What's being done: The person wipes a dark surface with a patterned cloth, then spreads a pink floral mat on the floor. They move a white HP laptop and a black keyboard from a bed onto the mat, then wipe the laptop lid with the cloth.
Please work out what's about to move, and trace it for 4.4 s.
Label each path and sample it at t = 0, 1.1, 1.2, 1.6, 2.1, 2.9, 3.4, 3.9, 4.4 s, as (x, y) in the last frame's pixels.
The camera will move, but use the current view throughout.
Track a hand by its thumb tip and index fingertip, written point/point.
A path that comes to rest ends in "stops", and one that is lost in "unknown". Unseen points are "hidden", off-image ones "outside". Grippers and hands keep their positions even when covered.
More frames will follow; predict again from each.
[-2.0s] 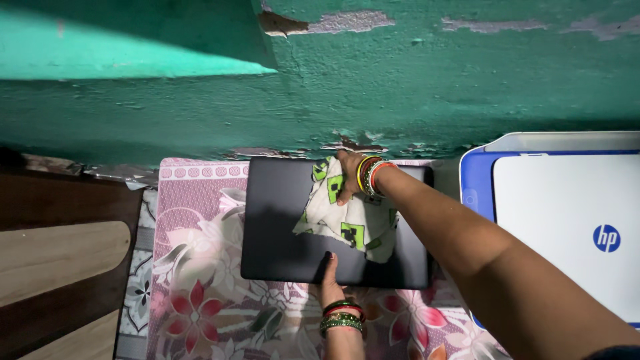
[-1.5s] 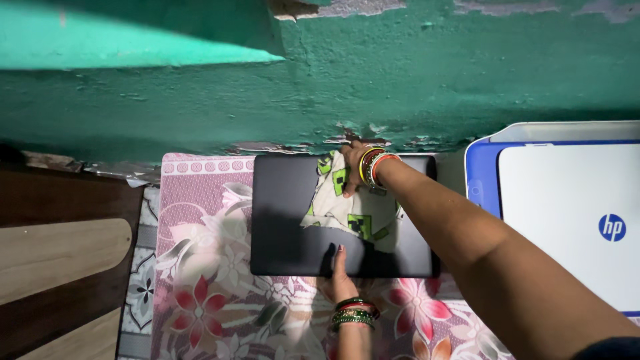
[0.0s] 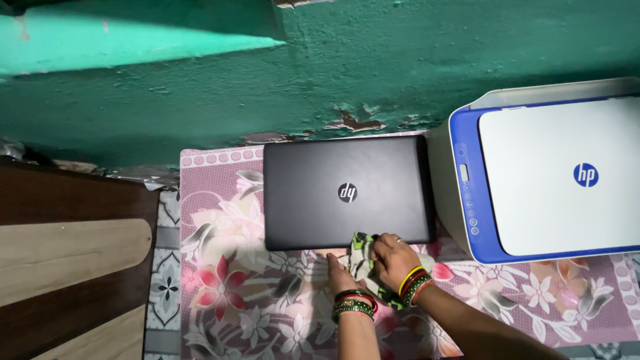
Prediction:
white cloth with green pattern: (368, 265) (411, 303) stops
black HP laptop: (348, 193) (346, 195) (346, 194) (346, 196) (350, 194) (362, 176) stops
left hand: (328, 253)/(339, 256) (333, 243)/(335, 239) (333, 243)/(335, 240) (343, 260)/(330, 243) (344, 253)/(334, 245) (358, 238)/(331, 227) (368, 270)/(329, 239) outside outside
right hand: (379, 260)/(376, 255) (361, 254)/(343, 208) (357, 251)/(343, 208) (365, 260)/(349, 212) (361, 249)/(349, 213) (360, 247)/(354, 216) (371, 274)/(356, 233) outside unknown

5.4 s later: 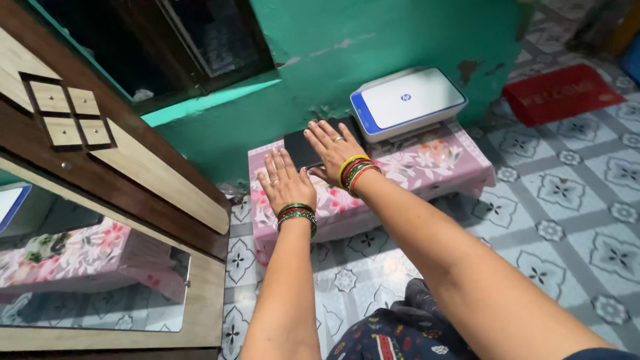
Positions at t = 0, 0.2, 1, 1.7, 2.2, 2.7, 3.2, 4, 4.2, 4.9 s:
left hand: (303, 170)/(279, 149) (306, 174)/(283, 153) (392, 190)/(365, 167) (589, 229)/(566, 192) outside outside outside outside outside outside
right hand: (309, 173)/(308, 130) (315, 181)/(312, 138) (404, 196)/(402, 163) (602, 243)/(621, 208) outside outside outside outside outside outside

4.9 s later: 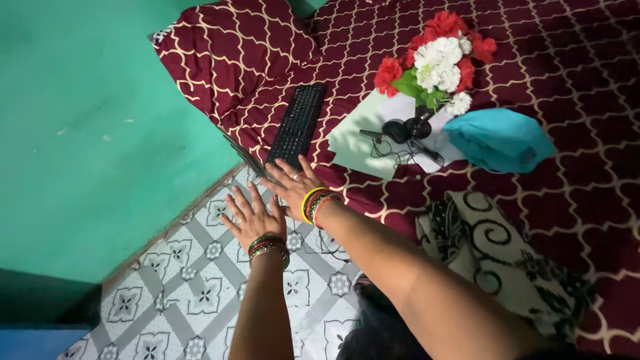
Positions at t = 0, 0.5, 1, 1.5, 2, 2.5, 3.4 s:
left hand: (274, 198)/(248, 182) (281, 154)/(263, 143) (285, 142)/(271, 137) (294, 138)/(280, 137) (301, 135)/(279, 141) (298, 133)/(279, 145) (277, 138)/(260, 160)
right hand: (282, 209)/(263, 179) (283, 154)/(273, 134) (289, 144)/(297, 122) (297, 140)/(322, 131) (302, 137)/(327, 135) (299, 132)/(313, 138) (284, 136)/(298, 136)

